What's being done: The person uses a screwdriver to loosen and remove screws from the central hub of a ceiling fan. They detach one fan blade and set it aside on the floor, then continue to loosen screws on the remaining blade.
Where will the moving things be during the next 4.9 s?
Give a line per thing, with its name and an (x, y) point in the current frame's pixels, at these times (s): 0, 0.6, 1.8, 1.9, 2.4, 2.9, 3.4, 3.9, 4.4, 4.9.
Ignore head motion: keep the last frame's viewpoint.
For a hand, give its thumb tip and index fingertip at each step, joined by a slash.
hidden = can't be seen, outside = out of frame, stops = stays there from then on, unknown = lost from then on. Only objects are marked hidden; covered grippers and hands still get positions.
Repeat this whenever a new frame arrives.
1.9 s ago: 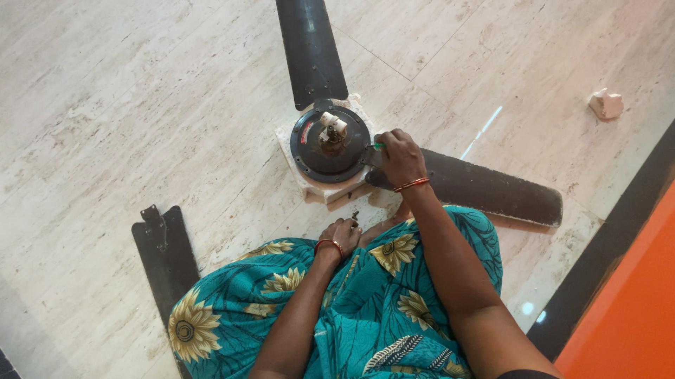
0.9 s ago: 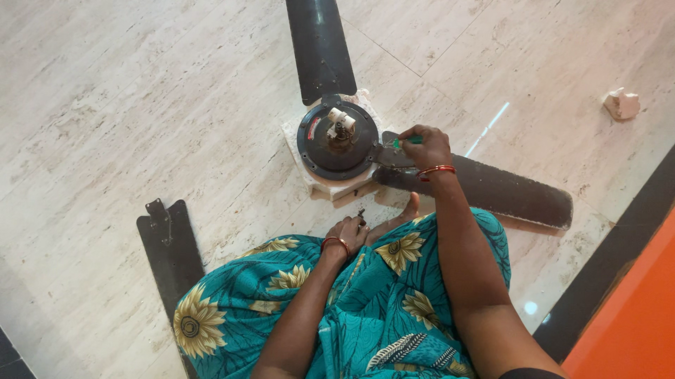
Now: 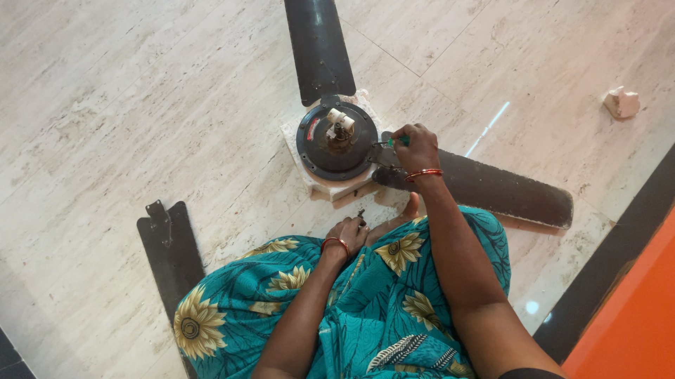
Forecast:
right hand: (396, 142)/(395, 137) (390, 142)/(388, 138) (383, 148)/(382, 146) (383, 146)/(381, 141) (382, 148)/(385, 145) (405, 148)/(398, 132) (407, 132)/(416, 120) (393, 133)/(402, 121) (388, 134)/(399, 123) (379, 128)/(394, 127)

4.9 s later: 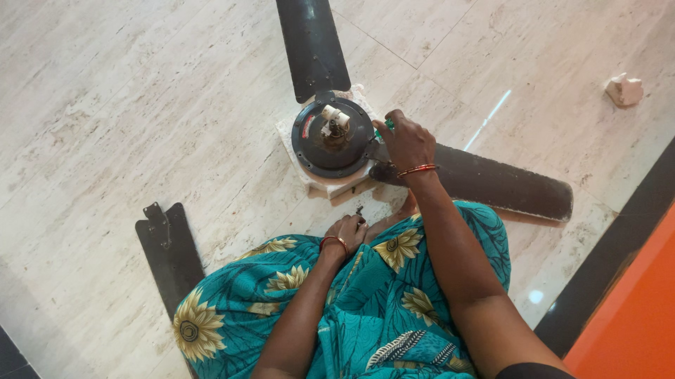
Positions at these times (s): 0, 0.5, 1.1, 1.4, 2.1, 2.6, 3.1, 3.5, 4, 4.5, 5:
green-handled screwdriver: (380, 131) (381, 136) (387, 137) (384, 135) (394, 127) (394, 133) (387, 133) (384, 132) (385, 131) (382, 142) (381, 142)
right hand: (374, 124)/(390, 123) (393, 136)/(381, 129) (398, 137)/(390, 118) (389, 137)/(386, 128) (401, 129)/(397, 123) (396, 129)/(404, 117) (390, 130)/(397, 118) (387, 131)/(391, 117) (386, 132)/(388, 116) (380, 129)/(391, 137) (375, 143)/(383, 142)

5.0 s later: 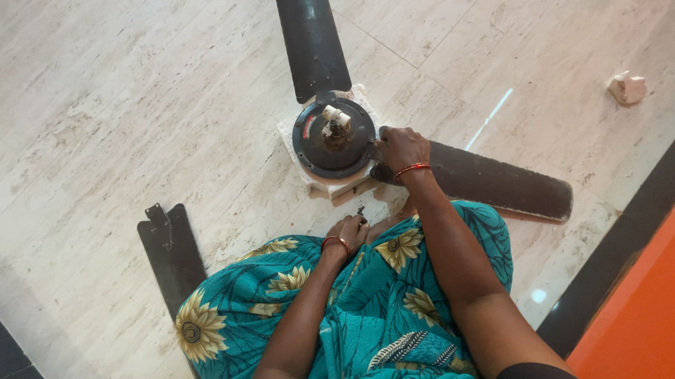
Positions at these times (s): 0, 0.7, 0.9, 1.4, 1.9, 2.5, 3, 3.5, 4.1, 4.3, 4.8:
green-handled screwdriver: (381, 141) (387, 141) (386, 141) (386, 141) (384, 141) (380, 141) (384, 143) (376, 140) (378, 141) (379, 141) (392, 132)
right hand: (375, 142)/(383, 142) (381, 142)/(386, 139) (380, 142)/(385, 139) (379, 141)/(384, 138) (378, 142)/(384, 138) (377, 144)/(382, 139) (381, 144)/(383, 141) (376, 144)/(375, 134) (378, 145)/(387, 142) (383, 146)/(379, 138) (394, 133)/(396, 124)

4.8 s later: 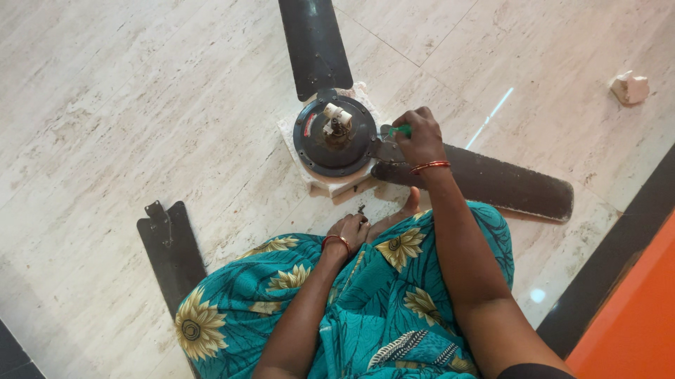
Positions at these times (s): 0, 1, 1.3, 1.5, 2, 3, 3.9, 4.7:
right hand: (395, 132)/(398, 122) (403, 113)/(414, 104) (398, 115)/(409, 108) (395, 116)/(407, 108) (392, 117)/(405, 109) (388, 117)/(401, 109) (385, 122)/(394, 110) (384, 116)/(385, 104)

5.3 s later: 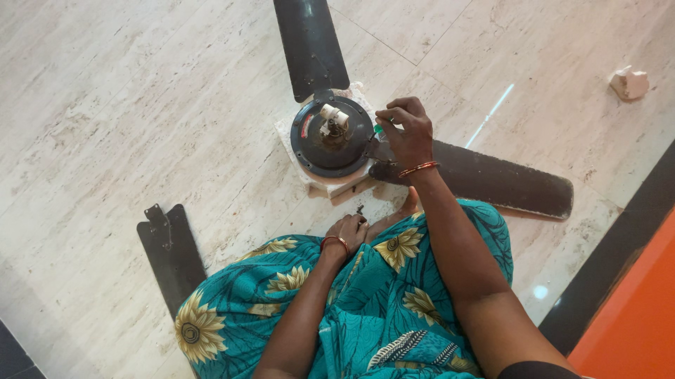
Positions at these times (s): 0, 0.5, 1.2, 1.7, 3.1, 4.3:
green-handled screwdriver: (379, 128) (381, 125) (381, 126) (377, 129) (397, 165) (385, 166)
left hand: (367, 225)/(363, 223) (367, 225)/(363, 223) (366, 225)/(363, 223) (366, 226)/(363, 223) (353, 258)/(351, 250) (353, 257)/(350, 247)
right hand: (378, 119)/(378, 109) (384, 114)/(392, 102) (386, 119)/(384, 103) (379, 124)/(376, 112) (410, 166)/(403, 156) (390, 168)/(392, 147)

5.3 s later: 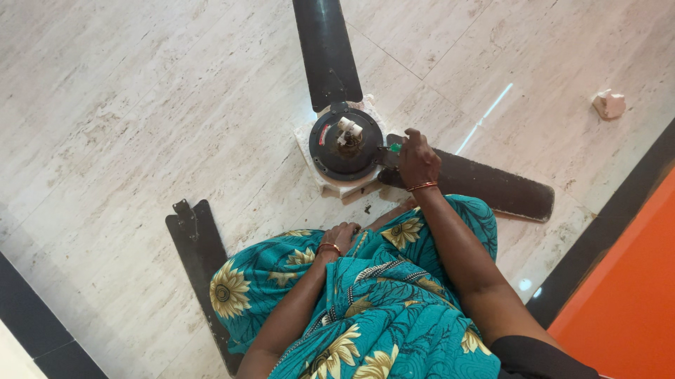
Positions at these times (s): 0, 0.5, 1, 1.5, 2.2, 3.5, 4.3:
right hand: (403, 138)/(408, 132) (409, 139)/(421, 132) (406, 142)/(417, 131) (404, 144)/(411, 130) (394, 147)/(399, 131) (399, 148)/(392, 128) (399, 143)/(396, 132)

